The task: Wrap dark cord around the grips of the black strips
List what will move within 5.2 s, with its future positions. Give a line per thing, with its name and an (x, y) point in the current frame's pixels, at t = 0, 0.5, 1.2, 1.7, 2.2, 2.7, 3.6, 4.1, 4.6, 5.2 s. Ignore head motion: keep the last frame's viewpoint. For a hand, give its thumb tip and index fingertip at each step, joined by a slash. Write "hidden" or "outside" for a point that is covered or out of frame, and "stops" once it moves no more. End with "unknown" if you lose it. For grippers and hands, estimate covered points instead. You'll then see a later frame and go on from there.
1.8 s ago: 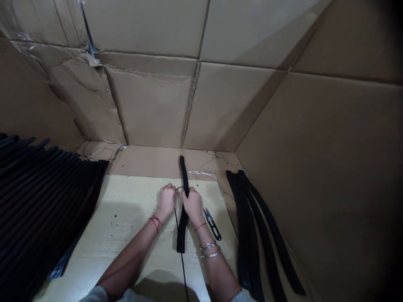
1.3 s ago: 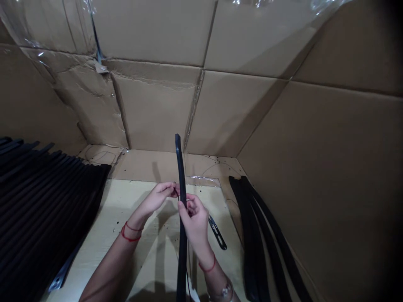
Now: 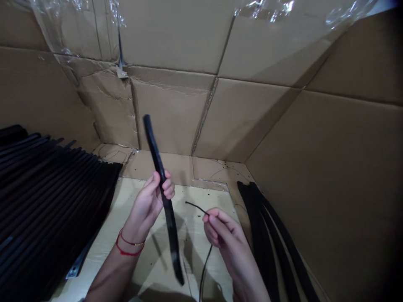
curved black strip: (165, 191) (168, 217) (179, 202) (177, 198) (181, 199) (181, 198) (178, 193) (178, 193) (203, 226) (145, 217)
thin dark cord: (210, 250) (203, 238) (196, 233) (216, 227) (217, 231) (216, 231) (196, 230) (199, 230) (214, 249) (208, 221)
left hand: (161, 170)/(166, 175) (175, 212)/(182, 225) (187, 182)/(193, 176) (186, 187)/(188, 194) (183, 186)/(193, 202) (187, 189)/(191, 200) (180, 184)/(183, 204) (180, 184)/(183, 209) (198, 222)/(206, 235) (165, 211)/(162, 218)
right hand: (211, 215)/(207, 224) (202, 186)/(200, 189) (191, 176)/(191, 181) (194, 185)/(198, 199) (199, 188)/(196, 197) (199, 185)/(196, 195) (187, 189)/(188, 196) (189, 191)/(193, 197) (186, 205)/(195, 201) (215, 230)/(238, 247)

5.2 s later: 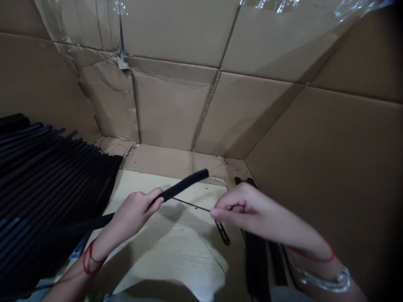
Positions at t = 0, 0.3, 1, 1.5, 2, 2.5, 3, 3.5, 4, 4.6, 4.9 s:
curved black strip: (145, 205) (153, 195) (166, 207) (155, 209) (162, 210) (166, 206) (168, 209) (170, 209) (169, 216) (170, 219) (171, 215)
thin dark cord: (205, 210) (190, 225) (198, 235) (195, 259) (191, 215) (191, 214) (196, 215) (195, 216) (189, 248) (192, 246) (190, 240)
left hand: (164, 199)/(161, 206) (158, 185)/(154, 195) (168, 197)/(169, 208) (170, 199)/(163, 209) (169, 202)/(166, 212) (170, 200)/(165, 213) (172, 199)/(168, 214) (174, 200)/(172, 212) (175, 203)/(175, 216) (177, 202)/(181, 214) (174, 202)/(176, 217)
right hand: (210, 216)/(231, 231) (190, 228)/(214, 243) (184, 208)/(187, 219) (171, 200)/(171, 199) (175, 203)/(172, 215) (177, 203)/(172, 204) (180, 204)/(179, 200) (181, 205)/(177, 203) (181, 206)/(179, 207) (179, 206)/(181, 206) (182, 202)/(184, 205)

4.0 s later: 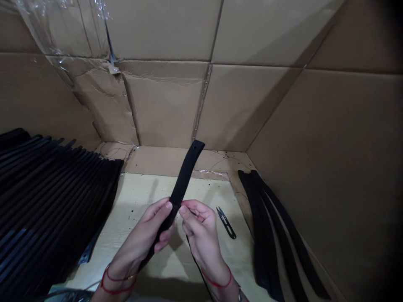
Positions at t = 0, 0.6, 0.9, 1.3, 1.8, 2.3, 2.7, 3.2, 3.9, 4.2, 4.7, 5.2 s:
curved black strip: (169, 216) (170, 218) (171, 214) (169, 216) (175, 215) (175, 219) (176, 218) (179, 222) (177, 223) (179, 219) stops
thin dark cord: (190, 246) (193, 244) (190, 238) (190, 247) (197, 247) (204, 262) (203, 253) (205, 258) (199, 259) (199, 257) (197, 256) (195, 260)
left hand: (173, 202)/(174, 215) (175, 201)/(181, 213) (173, 201)/(176, 216) (172, 200)/(177, 213) (179, 199)/(187, 212) (175, 202)/(179, 227) (177, 198)/(176, 228) (179, 202)/(187, 223) (181, 209)/(183, 226) (180, 207)/(177, 205) (176, 207)/(177, 212) (177, 216)/(178, 220)
right hand: (179, 205)/(178, 206) (177, 205)/(180, 204) (180, 200)/(183, 203) (180, 204)/(179, 201) (180, 201)/(178, 194) (183, 203)/(182, 203) (184, 205)/(183, 212) (188, 202)/(186, 210) (185, 208)/(178, 205) (187, 205)/(179, 202) (182, 208)/(176, 206) (184, 209)/(178, 216)

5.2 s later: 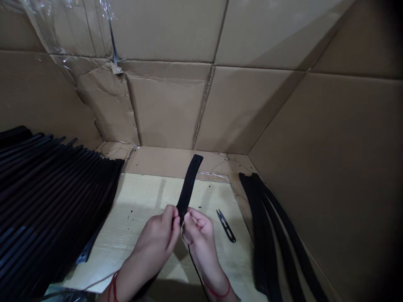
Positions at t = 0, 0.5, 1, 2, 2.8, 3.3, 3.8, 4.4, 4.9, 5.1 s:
thin dark cord: (194, 264) (197, 265) (195, 268) (199, 264) (207, 273) (207, 267) (210, 282) (204, 224) (210, 272) (209, 268)
left hand: (177, 219)/(178, 223) (181, 222)/(180, 213) (176, 216)/(178, 218) (186, 212)/(186, 217) (179, 205)/(187, 230) (178, 204)/(188, 231) (180, 203)/(180, 232) (179, 205)/(177, 233) (180, 206)/(185, 226) (176, 203)/(183, 224)
right hand: (184, 212)/(178, 218) (184, 209)/(182, 208) (183, 209)/(181, 207) (181, 209)/(177, 198) (186, 211)/(184, 213) (187, 212)/(183, 205) (184, 211)/(185, 211) (186, 210)/(188, 215) (190, 206)/(190, 210) (193, 207)/(190, 207)

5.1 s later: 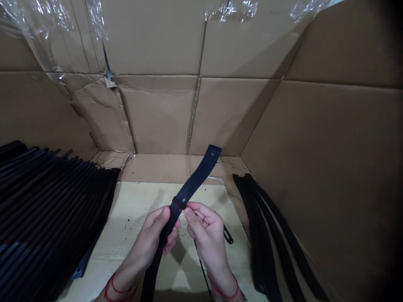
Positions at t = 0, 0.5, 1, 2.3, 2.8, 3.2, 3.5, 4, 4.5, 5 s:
curved black strip: (169, 225) (172, 227) (171, 224) (177, 227) (179, 227) (177, 228) (179, 224) (173, 221) (174, 225) (174, 220)
thin dark cord: (201, 263) (202, 268) (205, 279) (199, 222) (204, 220) (201, 272) (200, 269) (199, 223) (197, 261) (203, 264)
left hand: (169, 205)/(177, 226) (176, 202)/(183, 227) (169, 202)/(179, 227) (173, 201)/(177, 241) (180, 211)/(187, 230) (176, 212)/(184, 231) (180, 214)/(185, 218) (177, 212)/(177, 222) (176, 204)/(188, 209) (180, 208)/(183, 219)
right hand: (185, 207)/(183, 208) (178, 209)/(174, 199) (177, 208)/(173, 204) (184, 212)/(183, 219) (191, 206)/(187, 212) (187, 210)/(178, 204) (185, 209)/(179, 204) (183, 208)/(180, 207) (183, 213)/(175, 204) (184, 208)/(181, 200)

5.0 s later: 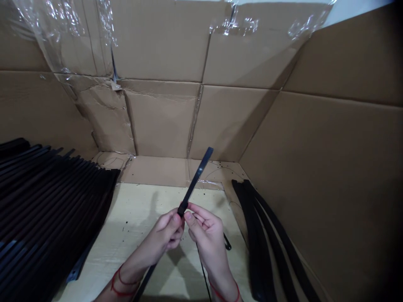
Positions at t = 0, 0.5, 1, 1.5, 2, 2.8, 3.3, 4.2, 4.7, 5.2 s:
curved black strip: (174, 223) (177, 229) (177, 228) (176, 229) (175, 220) (174, 230) (172, 231) (174, 231) (176, 232) (178, 233)
thin dark cord: (202, 267) (206, 273) (200, 224) (198, 268) (199, 274) (195, 266) (195, 268) (197, 268) (201, 278) (204, 294)
left hand: (181, 211)/(183, 222) (179, 206)/(186, 236) (178, 207)/(185, 232) (176, 209)/(183, 227) (177, 219)/(182, 217) (177, 208)/(183, 218) (177, 207)/(181, 231) (174, 209)/(183, 231) (176, 207)/(184, 235) (179, 210)/(185, 232)
right hand: (184, 211)/(181, 203) (187, 209)/(186, 213) (186, 211)/(184, 217) (186, 211)/(176, 205) (183, 212)/(180, 206) (185, 216)/(179, 207) (182, 218)/(178, 206) (184, 214)/(181, 211) (185, 212)/(180, 218) (187, 215)/(181, 227)

